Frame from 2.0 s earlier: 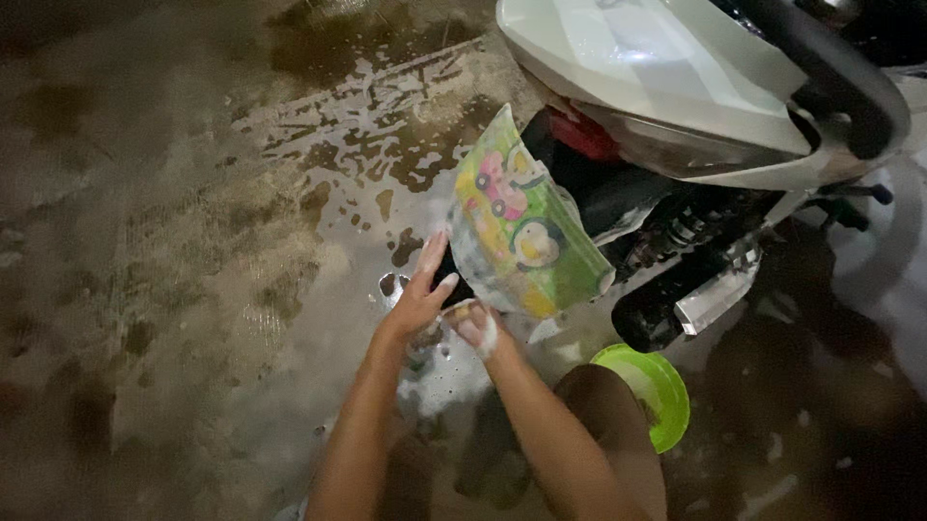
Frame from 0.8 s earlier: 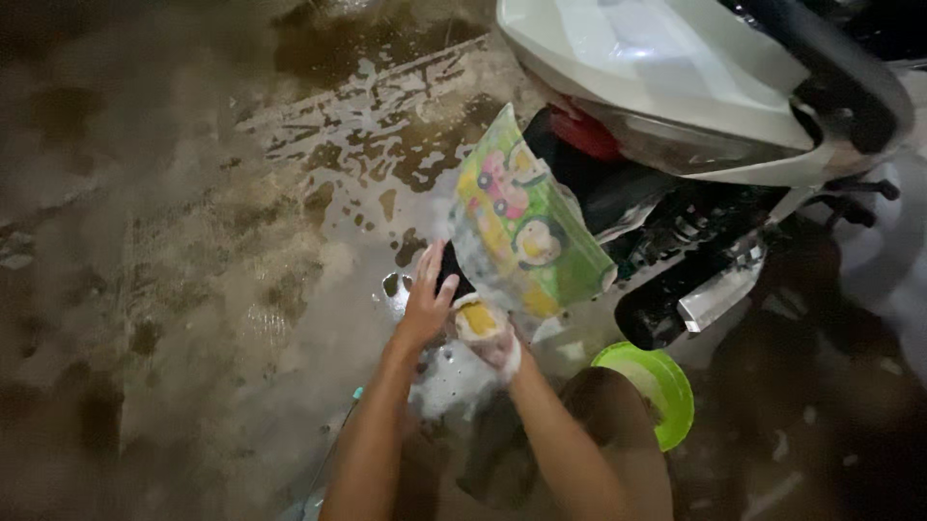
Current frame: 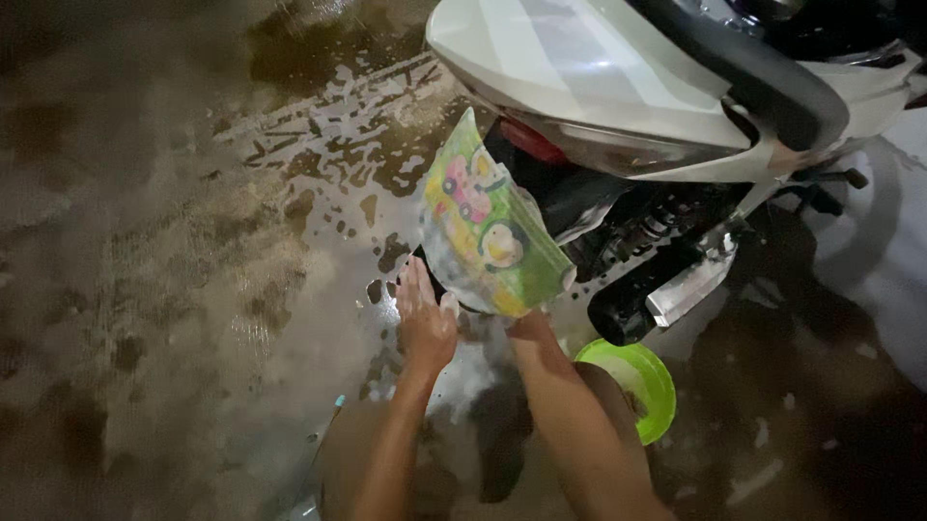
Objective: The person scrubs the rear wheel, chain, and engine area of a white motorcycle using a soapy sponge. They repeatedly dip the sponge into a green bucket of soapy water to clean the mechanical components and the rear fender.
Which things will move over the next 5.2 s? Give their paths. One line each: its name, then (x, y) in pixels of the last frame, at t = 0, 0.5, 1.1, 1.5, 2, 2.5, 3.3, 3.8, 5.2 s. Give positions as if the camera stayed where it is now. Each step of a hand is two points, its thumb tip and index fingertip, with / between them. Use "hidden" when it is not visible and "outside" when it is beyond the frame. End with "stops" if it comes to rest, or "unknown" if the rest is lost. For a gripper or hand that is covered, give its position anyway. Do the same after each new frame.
left hand: (448, 297)/(416, 261) (456, 281)/(415, 241) (492, 275)/(454, 222) (487, 275)/(453, 223) (490, 274)/(454, 224) (490, 276)/(451, 225) (500, 279)/(457, 221) (538, 312)/(520, 245) (514, 292)/(465, 226)
right hand: (499, 246)/(483, 218) (495, 240)/(470, 209) (502, 255)/(470, 223) (492, 228)/(474, 194) (500, 214)/(484, 183) (533, 229)/(518, 196) (554, 238)/(534, 213) (510, 243)/(482, 231) (531, 213)/(516, 199)

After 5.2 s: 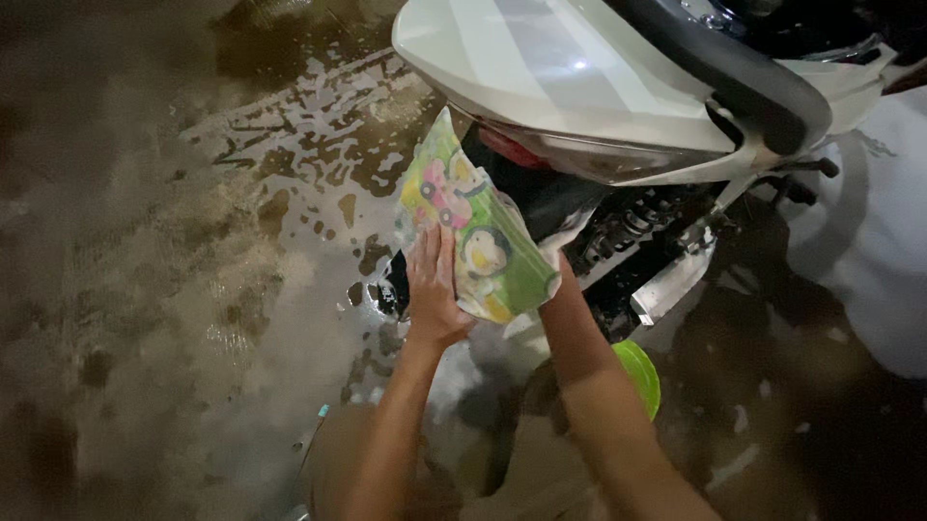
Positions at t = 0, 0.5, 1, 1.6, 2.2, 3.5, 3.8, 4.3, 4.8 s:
yellow soapy sponge: hidden hidden (565, 263) hidden hidden (542, 276) (570, 272) (549, 265) (553, 274)
left hand: (499, 298)/(447, 231) (499, 296)/(453, 231) (499, 297)/(449, 230) (500, 296)/(451, 231) (501, 296)/(452, 231) (537, 326)/(484, 284) (541, 293)/(517, 251) (570, 267)/(565, 202) (584, 266)/(558, 203)
right hand: (515, 217)/(499, 202) (520, 212)/(502, 201) (568, 253)/(549, 240) (508, 209)/(487, 207) (518, 196)/(495, 191) (567, 260)/(543, 249) (595, 257)/(570, 245) (559, 237)/(534, 245) (574, 236)/(550, 232)

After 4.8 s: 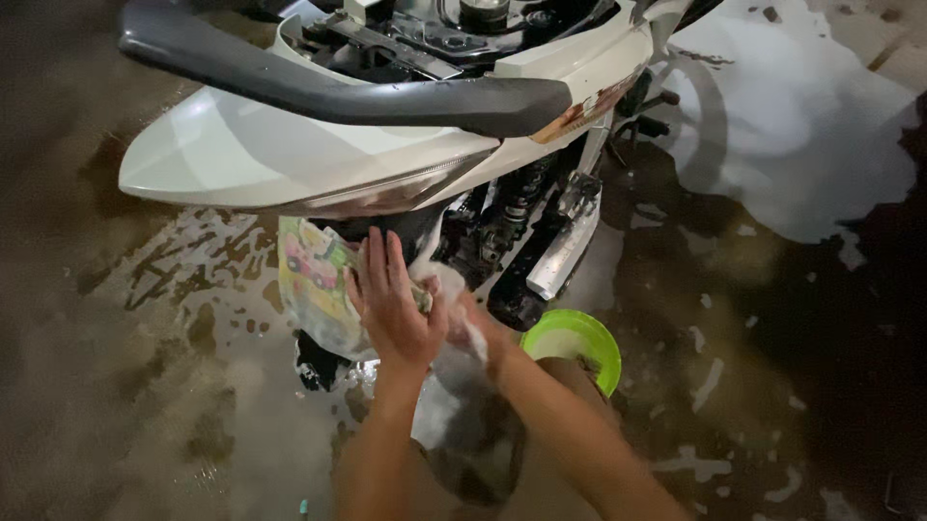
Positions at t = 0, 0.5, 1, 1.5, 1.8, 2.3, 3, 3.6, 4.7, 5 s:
yellow soapy sponge: (440, 284) (454, 215) (427, 268) (441, 271) (471, 211) (466, 209) (442, 251) (435, 253) (479, 246) (486, 264)
left hand: (436, 275)/(388, 232) (431, 273)/(385, 234) (431, 280)/(383, 232) (436, 280)/(387, 236) (434, 279)/(387, 239) (428, 282)/(379, 242) (428, 286)/(380, 242) (419, 302)/(379, 249) (507, 265)/(479, 259) (520, 268)/(506, 261)
right hand: (442, 243)/(422, 249) (459, 197)/(456, 192) (428, 247)/(414, 243) (448, 246)/(423, 248) (473, 185)/(454, 179) (466, 183)/(445, 176) (459, 234)/(431, 236) (449, 240)/(427, 236) (501, 230)/(484, 237) (510, 260)/(494, 261)

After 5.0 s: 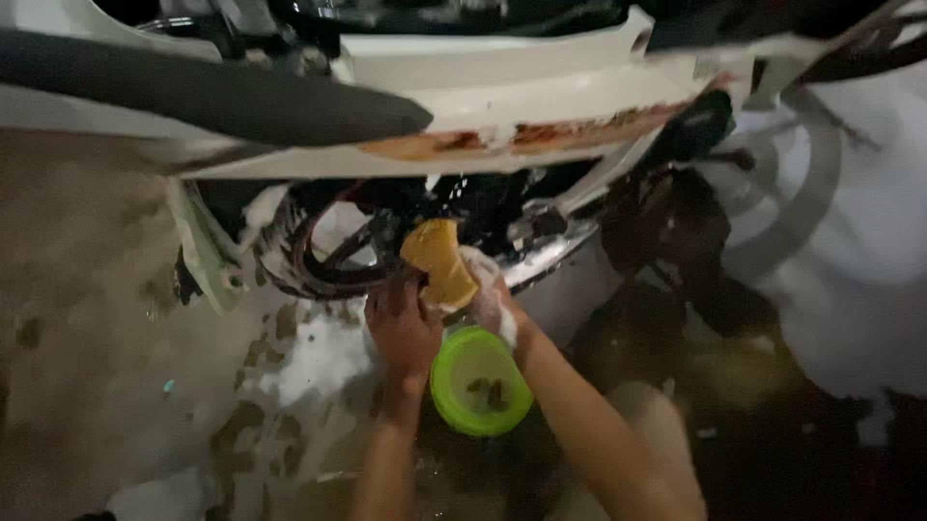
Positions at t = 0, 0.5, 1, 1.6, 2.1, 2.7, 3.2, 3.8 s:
yellow soapy sponge: (439, 263) (498, 371) (483, 373) (483, 382) (484, 360) (483, 265) (499, 220) (510, 211)
left hand: (424, 292)/(415, 277) (446, 353)/(426, 333) (474, 388)/(462, 380) (482, 385)/(461, 384) (475, 354)/(485, 365) (479, 269)/(474, 258) (455, 262)/(448, 257) (442, 262)/(437, 249)
right hand: (464, 271)/(452, 264) (514, 349)/(510, 345) (497, 391)/(504, 377) (481, 399)/(482, 380) (494, 373)/(494, 357) (488, 275)/(497, 245) (493, 217)/(504, 210) (511, 205)/(522, 198)

